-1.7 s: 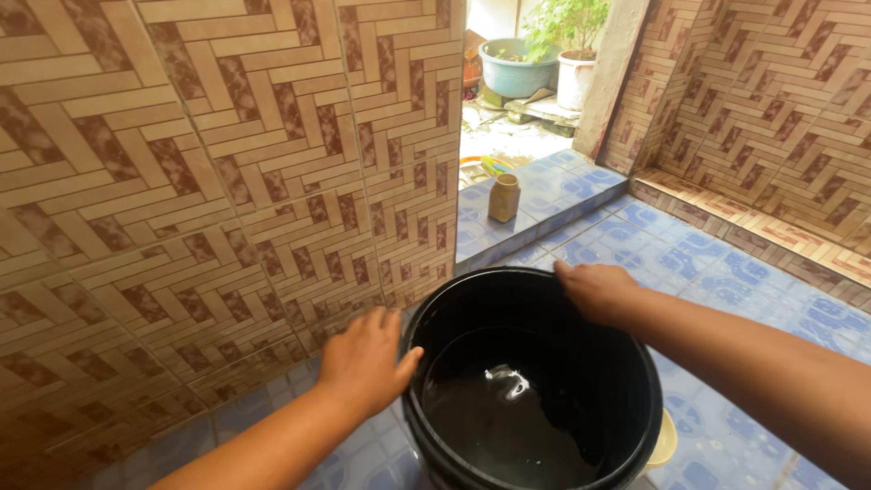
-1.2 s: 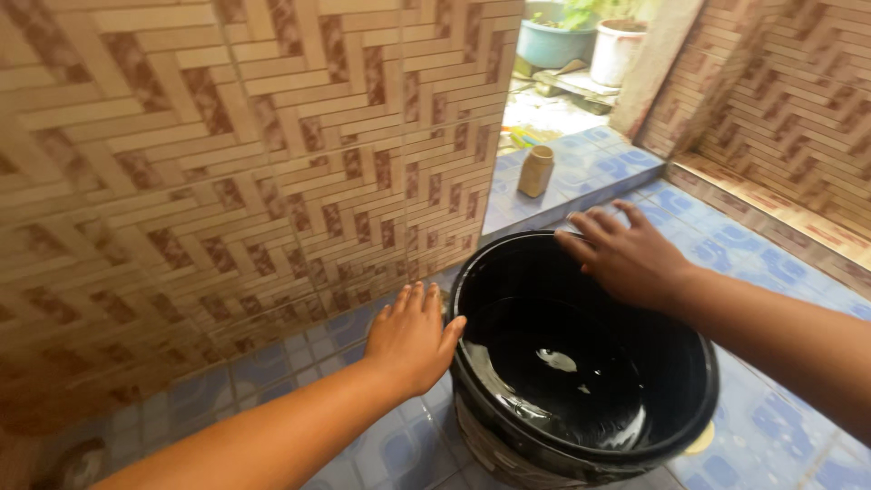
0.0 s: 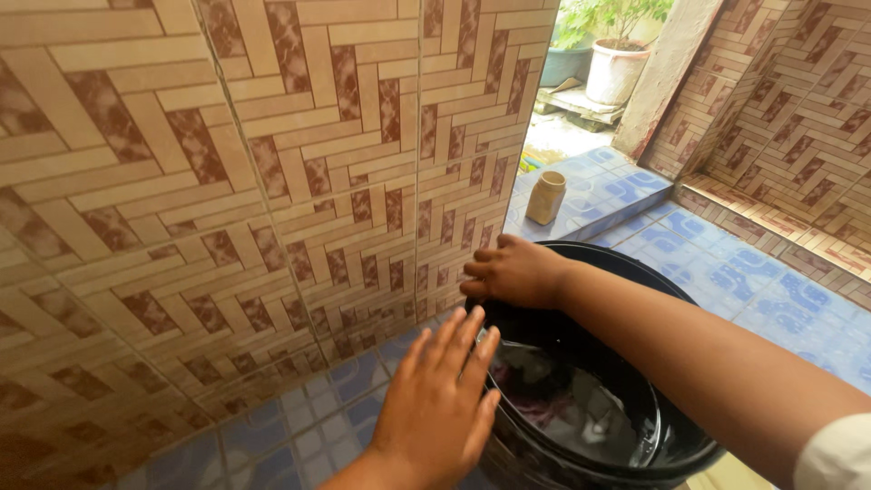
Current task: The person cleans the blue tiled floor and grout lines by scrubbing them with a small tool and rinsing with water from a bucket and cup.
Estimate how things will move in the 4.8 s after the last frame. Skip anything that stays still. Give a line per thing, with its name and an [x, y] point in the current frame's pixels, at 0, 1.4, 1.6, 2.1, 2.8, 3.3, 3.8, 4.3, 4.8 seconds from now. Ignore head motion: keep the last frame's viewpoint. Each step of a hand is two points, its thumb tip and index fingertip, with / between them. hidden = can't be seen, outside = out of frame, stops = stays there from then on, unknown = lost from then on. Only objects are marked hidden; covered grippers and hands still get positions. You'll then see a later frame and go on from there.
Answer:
large black bucket: [592, 374] [584, 307] [581, 292] [586, 250] [583, 234] [577, 234] [578, 232] [578, 230] [579, 251]
cream plastic cup: [719, 476] [719, 476] [719, 476] [719, 476] [719, 476] [690, 435] [674, 347] [671, 324] [668, 327]
left hand: [493, 396]/[485, 330] [622, 383]/[588, 296] [628, 348]/[589, 284] [650, 293]/[607, 242] [660, 272]/[618, 230] [646, 275]/[611, 239] [644, 276]/[613, 238] [645, 281]/[624, 239] [629, 310]/[655, 244]
right hand: [487, 296]/[473, 286] [676, 363]/[667, 355] [678, 325]/[674, 319] [687, 268]/[684, 264] [694, 413]/[704, 381] [716, 440]/[698, 443] [699, 358]/[685, 374] [660, 324]/[661, 330] [836, 436]/[837, 418]

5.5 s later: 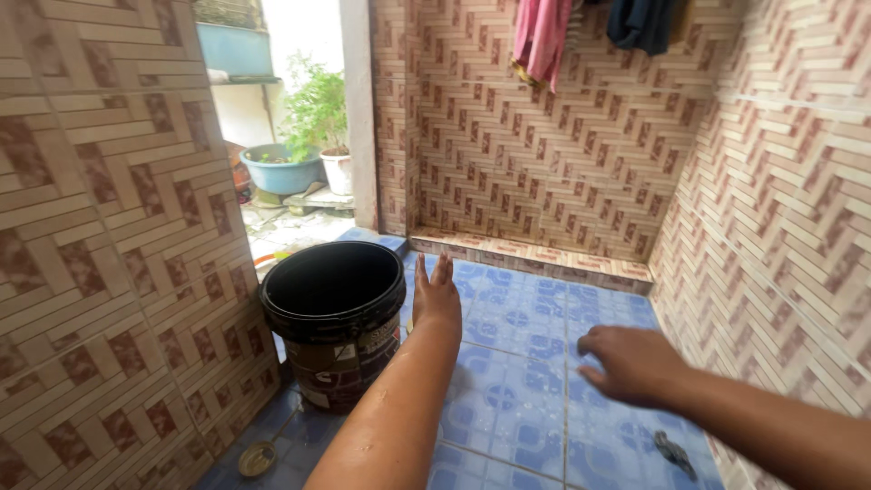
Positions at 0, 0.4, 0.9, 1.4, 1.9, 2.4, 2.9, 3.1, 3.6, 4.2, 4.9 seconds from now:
small grey-green scrubber: [674, 453] [674, 453] [674, 453] [642, 432] [558, 447] [630, 466] outside outside [606, 484] [551, 483] outside
left hand: [445, 320]/[448, 280] [455, 363]/[459, 336] [447, 481]/[461, 422] outside/[459, 456] outside/[454, 476] outside/[451, 479] outside/[472, 465] outside/[477, 466] outside/[489, 466] outside/[471, 467] outside/[467, 473]
right hand: [582, 373]/[583, 356] [626, 348]/[632, 338] [626, 462]/[628, 438] [644, 459]/[646, 445] [549, 475]/[549, 474] [619, 489]/outside outside outside outside outside outside

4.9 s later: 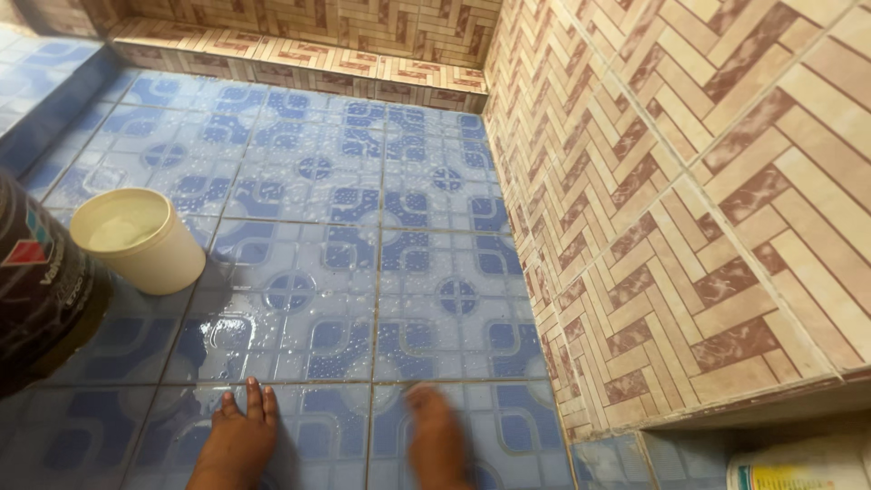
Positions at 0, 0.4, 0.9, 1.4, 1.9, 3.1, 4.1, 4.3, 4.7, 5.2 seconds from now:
small grey-green scrubber: [411, 391] [454, 370] [359, 433] [534, 368] [326, 468] [504, 375] [506, 375] [514, 380] [307, 454] [503, 347]
left hand: [248, 447]/[268, 384] outside/[261, 386] outside/[278, 382] outside/[281, 396] outside/[281, 394] outside/[270, 404] outside/[274, 396] outside/[274, 394] outside/[278, 388] outside/[279, 383]
right hand: [420, 406]/[413, 398] [470, 391]/[459, 381] [372, 444]/[359, 432] [540, 379]/[527, 361] [349, 468]/[328, 457] [512, 393]/[499, 372] [513, 392]/[500, 371] [513, 388]/[507, 373] [330, 461]/[317, 447] [503, 369]/[496, 345]

